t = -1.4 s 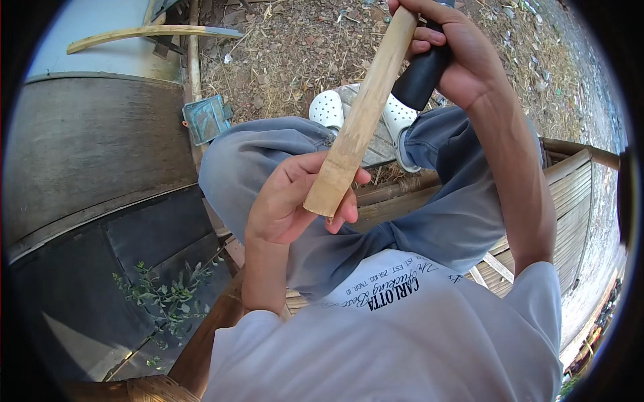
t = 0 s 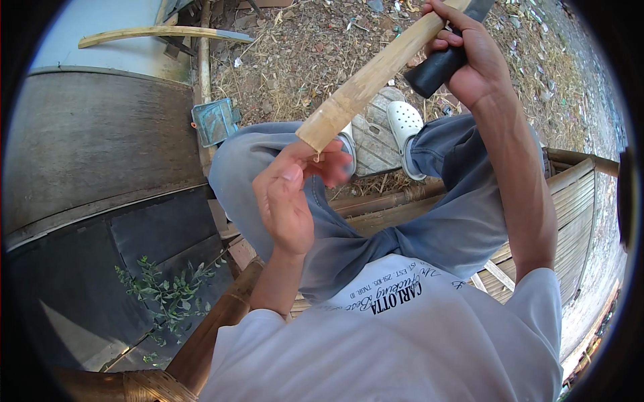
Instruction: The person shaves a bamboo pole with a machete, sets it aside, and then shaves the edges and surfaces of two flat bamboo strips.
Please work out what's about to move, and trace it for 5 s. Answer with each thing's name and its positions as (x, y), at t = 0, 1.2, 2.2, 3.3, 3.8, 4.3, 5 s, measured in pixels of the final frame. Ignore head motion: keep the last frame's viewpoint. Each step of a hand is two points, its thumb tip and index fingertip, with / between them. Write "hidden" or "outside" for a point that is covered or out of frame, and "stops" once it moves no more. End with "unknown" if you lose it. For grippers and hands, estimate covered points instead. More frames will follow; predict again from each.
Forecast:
long curved bamboo strip: (387, 62) (388, 57) (394, 60) (402, 32) (188, 143) (248, 214) (304, 173)
black-handled machete: (475, 12) (492, 8) (484, 2) outside (335, 44) (422, 103) outside
left hand: (296, 157)/(330, 138) (306, 142)/(312, 136) (299, 144)/(309, 126) (366, 163)/(357, 153) (187, 139)/(210, 108) (194, 251)/(196, 218) (347, 98)/(363, 115)
right hand: (440, 3)/(436, 9) outside/(448, 4) outside outside (321, 102)/(332, 91) (384, 125)/(376, 118) outside

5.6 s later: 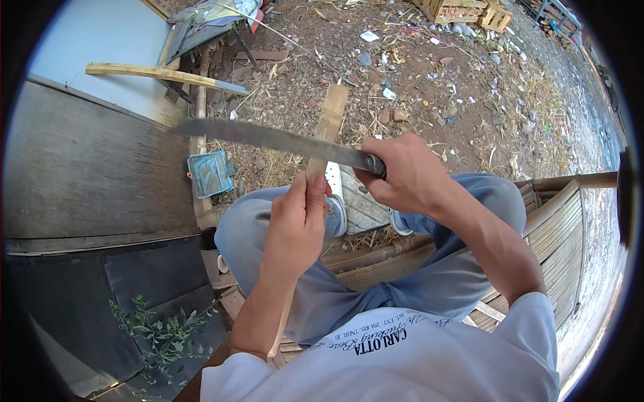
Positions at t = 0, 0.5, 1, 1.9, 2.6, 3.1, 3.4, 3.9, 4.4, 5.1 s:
long curved bamboo strip: (304, 211) (304, 221) (306, 230) (296, 238) (314, 243) (317, 237) (334, 223) (322, 212) (327, 211) (342, 198)
black-handled machete: (307, 147) (335, 109) (307, 159) (337, 100) (349, 100) (370, 108) (409, 83) (312, 159) (332, 100) (414, 80)
left hand: (320, 175)/(324, 190) (331, 193)/(326, 193) (323, 188)/(324, 206) (303, 194)/(313, 213) (327, 221)/(332, 253) (316, 203)/(328, 237) (328, 214)/(338, 241) (316, 210)/(328, 235) (323, 222)/(331, 245) (332, 224)/(346, 239)
right hand: (360, 165)/(373, 163) (373, 133)/(381, 132) (360, 176)/(367, 172) (374, 140)/(380, 144) (377, 133)/(386, 135) (351, 131)/(352, 154) (379, 93)/(375, 110) (366, 177)/(371, 168) (377, 138)/(383, 137) (372, 91)/(380, 106)

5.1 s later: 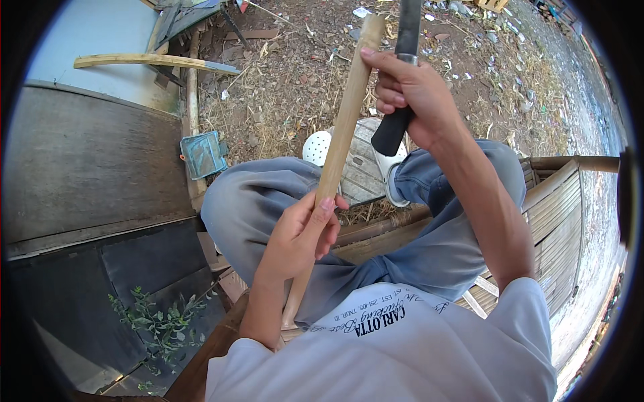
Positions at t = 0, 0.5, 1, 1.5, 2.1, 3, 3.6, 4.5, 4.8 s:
long curved bamboo strip: (334, 163) (323, 156) (320, 155) (315, 160) (314, 171) (312, 158) (312, 171) (318, 181) (323, 170)
black-handled machete: (408, 40) (347, 85) (302, 129) (301, 130) (302, 92) (351, 60) (304, 113) (303, 168) (382, 18)
left hand: (324, 191)/(340, 207) (319, 182)/(333, 201) (316, 180)/(328, 190) (314, 193)/(319, 204) (313, 201)/(315, 213) (308, 185)/(328, 199) (317, 199)/(317, 208) (317, 207)/(319, 210) (322, 210)/(319, 213)
right hand: (363, 51)/(372, 67) (358, 115)/(374, 120) (358, 144)/(365, 135) (356, 141)/(363, 132) (358, 126)/(362, 118) (364, 102)/(378, 110) (361, 124)/(368, 119) (358, 161)/(361, 153) (408, 57)/(415, 62)

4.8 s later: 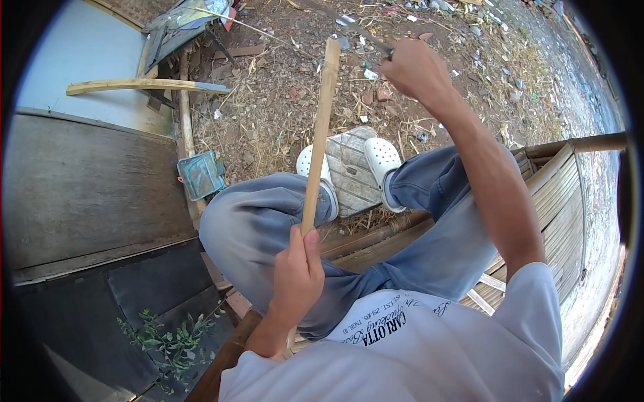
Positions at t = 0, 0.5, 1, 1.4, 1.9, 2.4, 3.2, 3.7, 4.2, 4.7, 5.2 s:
long curved bamboo strip: (313, 186) (324, 196) (341, 158) (322, 152) (308, 159) (293, 159) (298, 169) (301, 169) (303, 153) (326, 152) (349, 168)
black-handled machete: (357, 29) (374, 55) (434, 27) (346, 53) (308, 80) (301, 105) (298, 147) (282, 154) (384, 51) (368, 83) (389, 103)
left hand: (314, 226)/(313, 228) (315, 219)/(330, 235) (313, 226)/(328, 244) (304, 211)/(315, 234) (298, 212)/(306, 234) (287, 205)/(303, 229) (293, 207)/(309, 222) (300, 210)/(301, 229) (289, 203)/(310, 221) (316, 171)/(333, 153) (345, 194)/(358, 172)
right hand: (387, 65)/(394, 69) (347, 64)/(367, 88) (416, 32)/(420, 51) (365, 72)/(365, 80) (328, 114)/(344, 123) (330, 136)/(339, 125) (326, 180)/(344, 178) (336, 170)/(346, 164) (359, 77)/(374, 97) (351, 54)/(356, 80) (365, 48)/(359, 61)

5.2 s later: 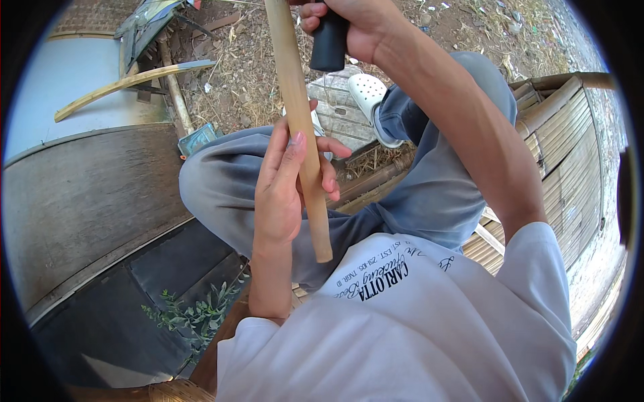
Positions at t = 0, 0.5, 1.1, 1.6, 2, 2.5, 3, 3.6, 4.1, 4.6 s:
long curved bamboo strip: (296, 100) (192, 173) hidden hidden hidden hidden hidden hidden hidden hidden
black-handled machete: (332, 25) (447, 103) (496, 158) (485, 163) (479, 174) (481, 181) (466, 177) (481, 176) (486, 162) (494, 163)
left hand: (293, 127)/(311, 103) (220, 204)/(228, 186) unknown

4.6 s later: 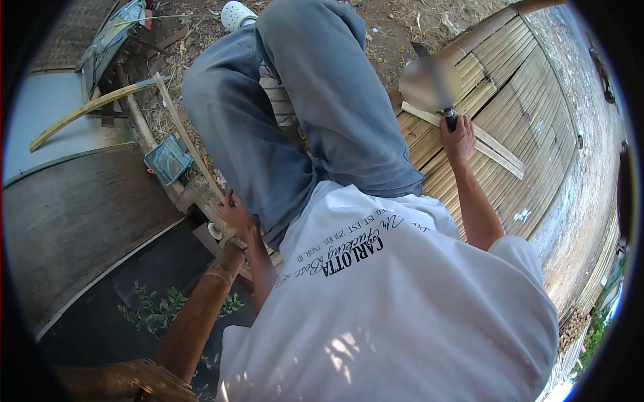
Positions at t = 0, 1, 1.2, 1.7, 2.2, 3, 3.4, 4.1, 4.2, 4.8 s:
long curved bamboo strip: hidden (99, 77) (87, 65) (310, 16) (367, 76) (341, 71) (322, 66) stops
black-handled machete: (439, 85) (476, 44) (458, 15) (455, 16) (327, 107) (323, 106) (320, 87) (300, 101) (300, 100) (325, 24)
right hand: (444, 116)/(454, 119) (449, 85)/(457, 96) (435, 67)/(444, 77) (435, 85)/(443, 91) (387, 144)/(392, 132) (380, 117)/(380, 106) (368, 115)/(371, 101) (338, 112)/(366, 108) (336, 105)/(364, 102) (348, 50)/(376, 63)

